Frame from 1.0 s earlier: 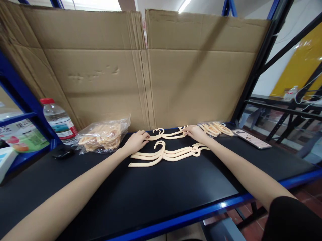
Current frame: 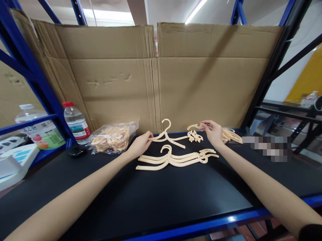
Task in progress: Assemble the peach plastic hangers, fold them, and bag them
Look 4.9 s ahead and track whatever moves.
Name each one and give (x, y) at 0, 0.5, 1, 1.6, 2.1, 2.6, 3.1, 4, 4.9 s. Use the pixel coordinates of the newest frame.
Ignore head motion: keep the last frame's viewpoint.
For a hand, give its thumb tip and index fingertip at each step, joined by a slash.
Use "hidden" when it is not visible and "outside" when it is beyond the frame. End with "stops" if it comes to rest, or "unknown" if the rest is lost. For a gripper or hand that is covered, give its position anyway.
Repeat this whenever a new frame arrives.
peach plastic hanger: (167, 137) (159, 139) (162, 142) (163, 145) (162, 145) (163, 145) (158, 142) (162, 147) (158, 138)
peach hanger end piece: (197, 127) (191, 132) (197, 136) (196, 140) (196, 140) (195, 138) (201, 133) (193, 140) (196, 135)
left hand: (153, 139)/(154, 139) (148, 151)/(150, 147) (149, 154)/(152, 151) (149, 153)/(152, 151) (150, 153)/(152, 151) (151, 154)/(154, 152) (148, 152)/(150, 151) (149, 155)/(152, 154) (148, 153)/(150, 151)
right hand: (201, 123)/(200, 124) (195, 136)/(198, 131) (192, 143)/(192, 140) (190, 144)/(193, 146) (190, 145)/(194, 146) (187, 147)/(192, 146) (195, 136)/(195, 136) (189, 144)/(192, 147) (190, 139)/(189, 137)

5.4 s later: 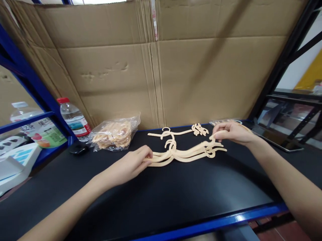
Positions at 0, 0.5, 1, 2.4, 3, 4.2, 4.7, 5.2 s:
peach plastic hanger: (169, 133) (169, 133) (169, 133) (169, 133) (169, 132) (168, 137) (163, 137) (164, 140)
peach hanger end piece: hidden hidden hidden (200, 129) (200, 128) (203, 124) (203, 131) (203, 133)
left hand: (151, 160)/(150, 162) (155, 166)/(154, 169) (155, 160)/(156, 162) (153, 146)/(156, 142) (162, 135)/(162, 133) (154, 152)/(156, 149) stops
right hand: (213, 137)/(214, 136) (216, 153)/(217, 152) (212, 147)/(215, 147) (204, 131)/(197, 131) (202, 128)/(198, 130) (198, 132)/(200, 124) (198, 137)/(199, 136) (198, 138)/(199, 141)

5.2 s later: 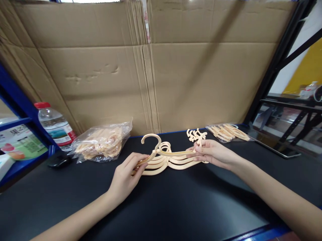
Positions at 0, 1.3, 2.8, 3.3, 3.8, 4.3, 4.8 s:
peach plastic hanger: (156, 151) (152, 145) (168, 154) (166, 153) (168, 149) (167, 146) (167, 146)
peach hanger end piece: (199, 142) (200, 138) (206, 148) (205, 149) (204, 145) (202, 143) (202, 142)
left hand: (145, 164)/(149, 159) (144, 163)/(146, 157) (150, 180)/(154, 178) (158, 186)/(156, 164) (150, 172)/(154, 158) (149, 168)/(152, 152) (148, 167)/(153, 155)
right hand: (195, 147)/(195, 151) (193, 144)/(189, 142) (210, 155)/(208, 154) (182, 177)/(180, 154) (181, 167)/(179, 150) (180, 163)/(178, 148) (181, 162)/(179, 148)

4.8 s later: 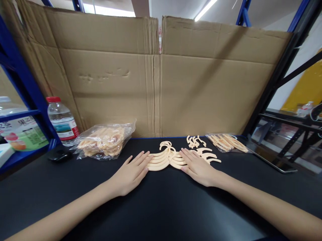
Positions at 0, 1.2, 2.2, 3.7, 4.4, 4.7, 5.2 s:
peach plastic hanger: (169, 149) (168, 147) (168, 147) (176, 158) (187, 152) (186, 155) (186, 156)
peach hanger end piece: (202, 149) (200, 148) (200, 148) (211, 161) (214, 162) (210, 157) (213, 159)
peach hanger end piece: (202, 141) (203, 141) (207, 137) (129, 159) (134, 159) stops
left hand: (148, 169)/(154, 157) (154, 187)/(164, 181) (155, 194)/(166, 192) (145, 160)/(144, 160) (146, 165)/(142, 167) (145, 167)/(141, 168) (143, 171)/(141, 170)
right hand: (181, 167)/(179, 153) (206, 141)/(200, 141) (213, 138)/(208, 139) (183, 163)/(183, 162) (185, 156)/(183, 161) (187, 156)/(185, 164) (187, 159)/(185, 168)

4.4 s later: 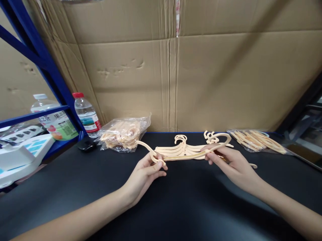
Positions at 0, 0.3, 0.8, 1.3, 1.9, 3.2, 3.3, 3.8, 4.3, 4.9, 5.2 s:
peach plastic hanger: (211, 150) (212, 153) (212, 154) (213, 158) (205, 158) (197, 175) (197, 174) (197, 177) stops
peach hanger end piece: (249, 165) (244, 157) (248, 161) (249, 158) (254, 176) (259, 185) (260, 183) (259, 181) (260, 179) (263, 178) (264, 177)
peach hanger end piece: (152, 155) (153, 155) (153, 155) (155, 156) (147, 158) (140, 180) (140, 179) (140, 180) (131, 181) (131, 181) (138, 177)
left hand: (165, 161)/(161, 162) (164, 163)/(160, 164) (162, 167)/(160, 166) (166, 168)/(161, 169) (167, 166)/(158, 166) (174, 195)/(183, 192) (174, 195)/(182, 193) (170, 189)/(179, 191) (175, 177)/(182, 167) (177, 152)/(178, 141) (176, 165)/(179, 152)
right hand: (209, 154)/(206, 159) (211, 155)/(209, 163) (212, 158)/(209, 168) (214, 161)/(210, 171) (206, 160)/(201, 166) unknown

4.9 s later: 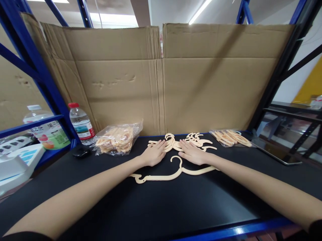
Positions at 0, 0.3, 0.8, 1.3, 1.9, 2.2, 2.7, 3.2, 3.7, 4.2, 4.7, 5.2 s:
peach plastic hanger: (173, 141) (172, 140) (172, 140) (172, 140) (172, 140) (172, 140) (172, 140) (172, 142) (183, 130) (189, 142) (187, 147) (185, 150)
peach plastic hanger: (181, 169) (181, 169) (183, 161) (180, 158) stops
peach hanger end piece: (203, 141) (201, 140) (201, 140) (201, 140) (201, 140) (201, 140) (201, 140) (206, 143) (211, 146) (216, 150) stops
peach hanger end piece: (223, 162) (224, 161) (225, 160) (215, 156) (215, 156) (215, 156) (215, 156) (215, 156) (215, 156) hidden hidden hidden
peach hanger end piece: (137, 177) (139, 174) (142, 167) (142, 165) (142, 165) (142, 165) (142, 165) (142, 165) (142, 165) hidden hidden hidden
peach hanger end piece: (199, 136) (199, 136) (199, 136) (199, 136) (196, 135) (193, 131) (165, 164) (146, 146) (134, 142) (137, 148) (141, 150) (140, 152)
left hand: (166, 152)/(167, 143) (164, 161)/(167, 150) (173, 192)/(173, 168) (172, 191)/(178, 170) (173, 195)/(184, 185) (172, 194)/(183, 185) (167, 164)/(171, 168) (155, 155)/(154, 159) (147, 149)/(144, 148) (147, 155)/(145, 156) (150, 161)/(148, 160) (151, 162)/(147, 163)
right hand: (178, 153)/(176, 143) (191, 158)/(187, 153) (200, 164)/(199, 166) (200, 144)/(198, 145) (193, 138)/(193, 139) (191, 131)/(193, 133) (169, 163)/(171, 167) (182, 147)/(182, 148) (189, 138)/(187, 134) (193, 149)/(189, 145) (195, 151)/(190, 149) (195, 154)/(189, 153)

